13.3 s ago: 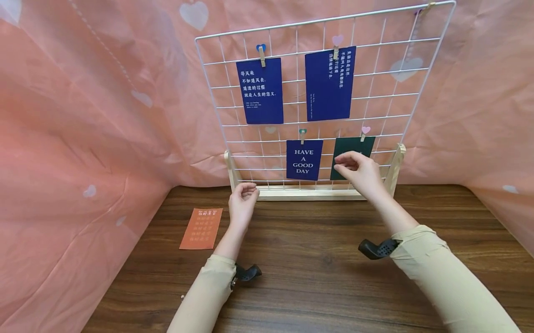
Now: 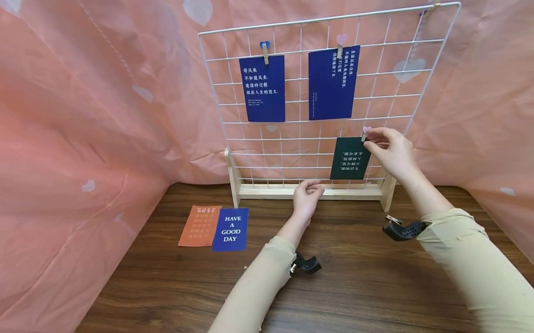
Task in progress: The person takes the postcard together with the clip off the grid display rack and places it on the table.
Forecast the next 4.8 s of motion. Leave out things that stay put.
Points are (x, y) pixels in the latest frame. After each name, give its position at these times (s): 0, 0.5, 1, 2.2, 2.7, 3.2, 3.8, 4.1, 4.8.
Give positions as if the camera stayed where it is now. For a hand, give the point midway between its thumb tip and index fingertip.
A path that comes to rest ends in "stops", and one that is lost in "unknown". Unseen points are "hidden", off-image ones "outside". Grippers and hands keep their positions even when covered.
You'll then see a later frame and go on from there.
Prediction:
dark green postcard: (351, 158) (351, 158) (351, 158) (351, 158) (352, 160) (352, 161) (351, 162) (347, 163) (320, 174)
wooden clip with pink heart: (365, 133) (365, 133) (365, 132) (365, 135) (365, 136) (365, 137) (372, 133) (371, 139) (379, 153)
left hand: (327, 184) (333, 180) (336, 178) (339, 175) (339, 177) (338, 178) (335, 179) (332, 180) (305, 191)
right hand: (370, 136) (373, 127) (372, 127) (372, 128) (370, 129) (371, 130) (380, 125) (380, 133) (390, 154)

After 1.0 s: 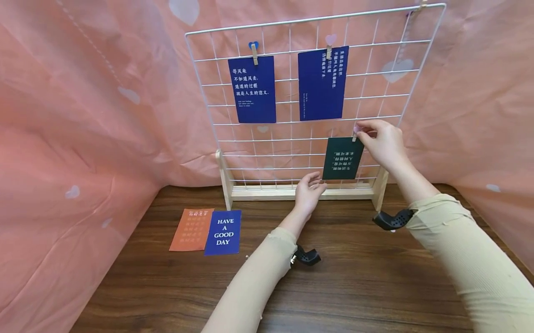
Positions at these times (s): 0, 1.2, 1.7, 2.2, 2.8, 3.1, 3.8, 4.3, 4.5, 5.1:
dark green postcard: (343, 158) (343, 158) (344, 160) (344, 161) (343, 162) (339, 163) (312, 174) (285, 198) (277, 204) (261, 220)
wooden clip with pink heart: (355, 132) (355, 135) (356, 136) (356, 137) (363, 133) (361, 139) (369, 153) (380, 187) (385, 196) (391, 209)
left hand: (328, 179) (331, 175) (331, 177) (330, 178) (327, 179) (324, 180) (297, 192) (271, 208) (264, 213) (249, 228)
right hand: (362, 127) (362, 128) (361, 129) (362, 130) (370, 125) (370, 133) (380, 154) (391, 188) (396, 196) (400, 207)

